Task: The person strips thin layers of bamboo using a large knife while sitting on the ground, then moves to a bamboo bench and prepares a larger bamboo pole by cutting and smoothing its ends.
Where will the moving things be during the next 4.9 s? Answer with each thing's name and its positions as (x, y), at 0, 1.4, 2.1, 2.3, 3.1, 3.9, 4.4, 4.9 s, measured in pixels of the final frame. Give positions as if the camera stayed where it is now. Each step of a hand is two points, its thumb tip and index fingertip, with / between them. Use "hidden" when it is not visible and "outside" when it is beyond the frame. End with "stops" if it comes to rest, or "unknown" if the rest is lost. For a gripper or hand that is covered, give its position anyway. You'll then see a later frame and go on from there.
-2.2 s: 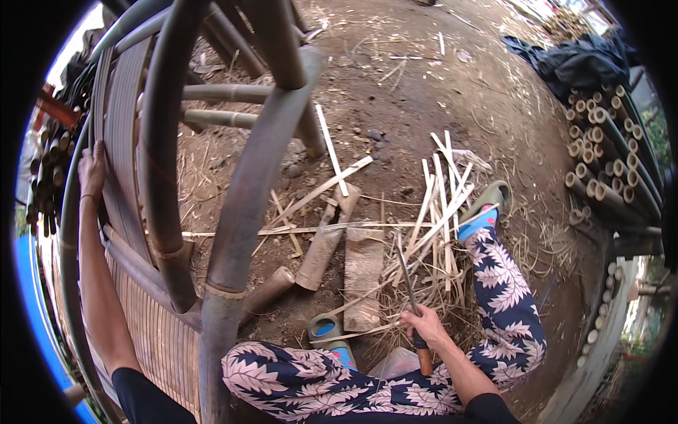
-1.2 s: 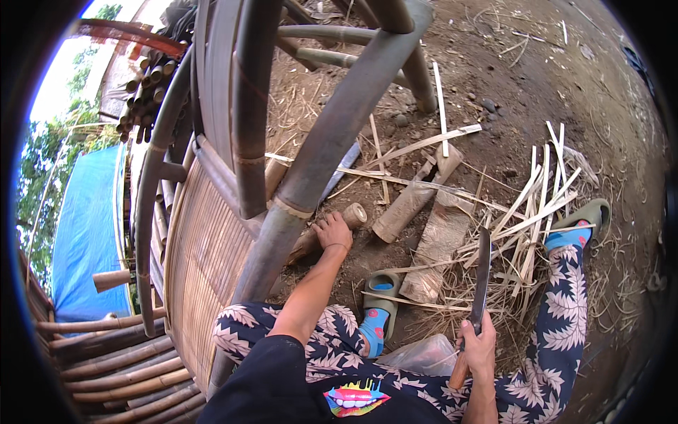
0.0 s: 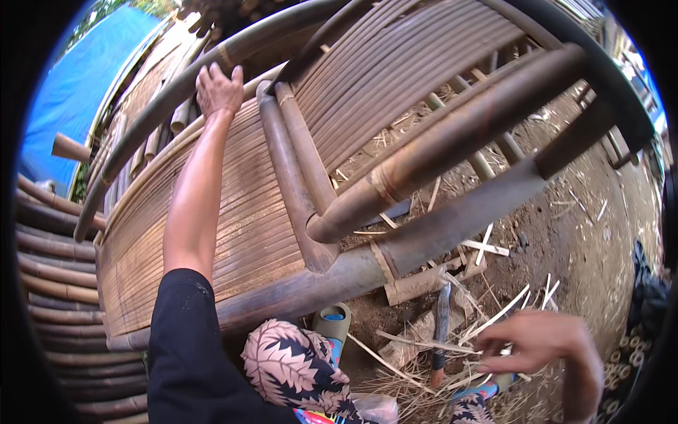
machete with wooden handle: (441, 329) (441, 329) (441, 329) (441, 329) (441, 329) (441, 329) (429, 345) (482, 374)
cracked dark bamboo piece: hidden (330, 86) (314, 32) outside (629, 318) (480, 356) (499, 298) (496, 327)
left hand: (240, 68)/(214, 63) (313, 119)/(299, 116) (308, 31)/(315, 46) outside/(289, 6) unknown
right hand: (480, 364)/(485, 342) outside outside outside (658, 274)/(629, 287) (494, 331)/(483, 335) (421, 361)/(432, 355) (468, 394)/(469, 391)

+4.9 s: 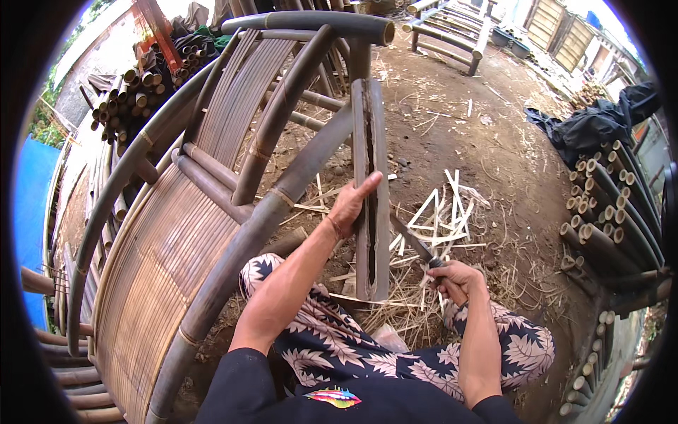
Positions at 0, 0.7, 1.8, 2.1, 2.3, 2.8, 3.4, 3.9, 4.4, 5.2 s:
machete with wooden handle: (420, 249) (438, 276) (466, 191) (484, 199) (483, 206) (530, 221) (562, 181) (543, 162) (480, 188) (454, 190)
cracked dark bamboo piece: (371, 191) (391, 211) (421, 184) (402, 175) (406, 173) (426, 184) (477, 231) (451, 182) (424, 184) (427, 193)
left hand: (376, 174)/(382, 188) (371, 106)/(377, 104) (421, 201)/(423, 191) (394, 171)/(389, 161) (401, 171)/(393, 160) (317, 148)/(326, 145) (416, 238)/(426, 201) (445, 170)/(447, 157) (417, 197)/(425, 184) (423, 215)/(426, 206)
right hand: (427, 274)/(430, 275) (409, 309)/(415, 294) (448, 250)/(446, 245) (464, 252)/(458, 251) (464, 260)/(458, 258) (501, 241)/(486, 239) (514, 221)/(514, 212) (506, 206)/(496, 204) (454, 248)/(451, 244) (430, 242)/(434, 238)

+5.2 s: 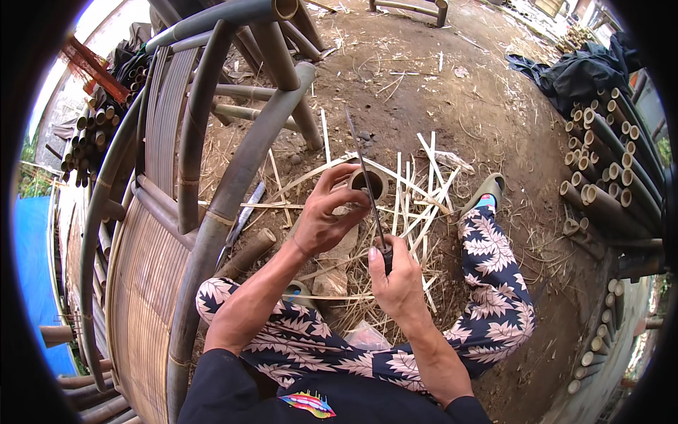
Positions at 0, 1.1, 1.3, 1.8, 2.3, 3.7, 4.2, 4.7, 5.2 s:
machete with wooden handle: (372, 201) (378, 210) (379, 206) (386, 196) (396, 204) (361, 229) (317, 267) (371, 241) (399, 227)
cracked dark bamboo piece: (367, 188) (374, 205) (376, 203) (384, 189) hidden (363, 144) (291, 209) (304, 205) (288, 234)
left hand: (366, 215)/(366, 205) (374, 228)/(368, 179) (374, 226)/(367, 177) (389, 191)/(380, 133) (461, 188)/(460, 149) (340, 157)/(319, 170) (264, 212)/(255, 201) (290, 153)/(284, 152) (248, 227)/(259, 211)
right hand: (373, 251)/(384, 241) (378, 267)/(389, 258) (379, 263)/(390, 257) (384, 248)/(395, 245) (387, 230)/(396, 231) (359, 244)/(366, 250) (337, 289)/(348, 290) (370, 253)/(366, 267) (398, 262)/(395, 266)

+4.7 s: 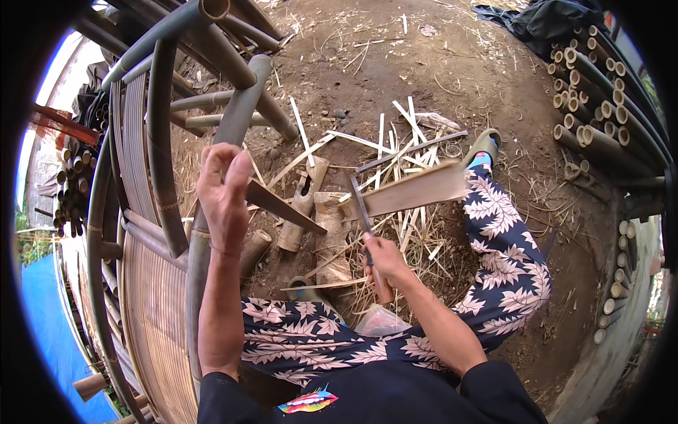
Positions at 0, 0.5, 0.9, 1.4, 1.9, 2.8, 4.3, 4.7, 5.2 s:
machete with wooden handle: (366, 223) (388, 204) (303, 264) (290, 281) (303, 268) (306, 242) (392, 221) (331, 240) (337, 245)
cracked dark bamboo piece: (275, 206) (267, 239) (294, 269) (301, 276) (299, 277) (276, 222) (299, 213) (315, 232) (317, 240)
left hand: (246, 155)/(244, 154) (223, 242)/(234, 221) (289, 293)/(286, 257) (310, 302)/(296, 264) (299, 304)/(273, 240) (286, 156)/(272, 138) (286, 189)/(281, 170) (315, 227)/(304, 209) (320, 236)/(307, 218)
right hand: (366, 235)/(365, 250) (393, 243)/(392, 246) (345, 333)/(354, 307) (340, 347)/(350, 319) (346, 330)/(360, 313) (311, 265)/(328, 263) (403, 273)/(400, 274) (364, 313)/(375, 292) (367, 317)/(380, 299)

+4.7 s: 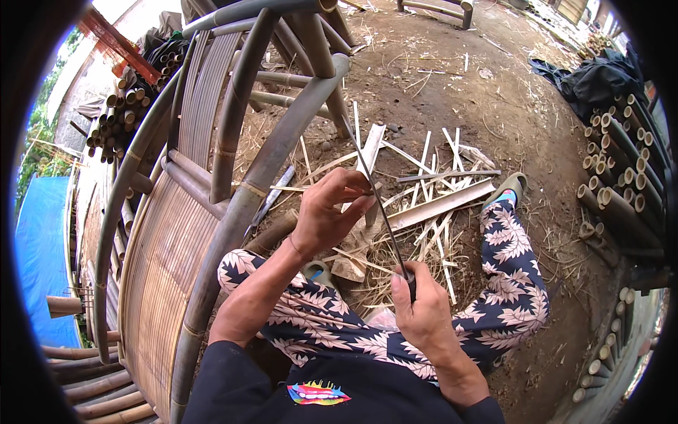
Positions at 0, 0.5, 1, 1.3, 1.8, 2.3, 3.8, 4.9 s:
machete with wooden handle: (381, 212) (385, 217) (403, 223) (413, 211) (453, 234) (470, 227) (414, 193) (445, 161)
cracked dark bamboo piece: (369, 204) (370, 208) (387, 196) (370, 211) (360, 191) (399, 241) (386, 210) (415, 238)
left hand: (369, 200)/(365, 182) (373, 207)/(368, 188) (434, 124)/(421, 125) (426, 149)/(408, 150) (309, 196)/(306, 200) (381, 281)/(371, 282) (365, 255)/(375, 244) (381, 277)/(402, 263)
right hand: (394, 279)/(404, 268) (395, 284)/(407, 275) (405, 258)/(413, 261) (416, 243)/(431, 243) (443, 273)/(444, 269) (461, 254)/(456, 253) (432, 233)/(448, 239) (456, 205)/(466, 219)

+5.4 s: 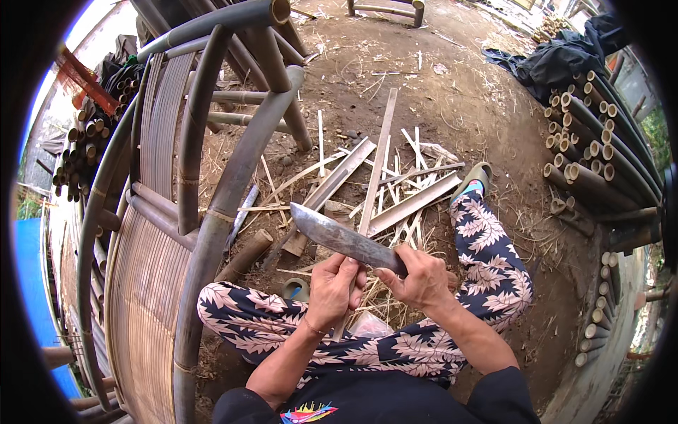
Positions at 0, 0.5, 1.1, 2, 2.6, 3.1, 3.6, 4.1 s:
machete with wooden handle: (350, 242) (460, 156) (438, 191) (401, 192) (455, 143) (416, 161) (356, 232) (398, 166)
cracked dark bamboo piece: (369, 207) (338, 217) (384, 250) (351, 230) (359, 253) (375, 272) (359, 228) (350, 298)
left hand: (354, 257)/(364, 245) (340, 296)/(344, 278) (355, 295)/(369, 293) (337, 284)/(342, 268) (333, 312)/(347, 298) (351, 304)/(368, 286) (344, 273)/(354, 262) (341, 325)/(352, 306)
right hand: (379, 267)/(400, 258) (458, 171)/(450, 191) (427, 190)/(425, 205) (421, 225)/(437, 231) (465, 172)/(468, 191) (437, 195)/(455, 207) (391, 254)/(411, 251) (416, 197)/(426, 193)

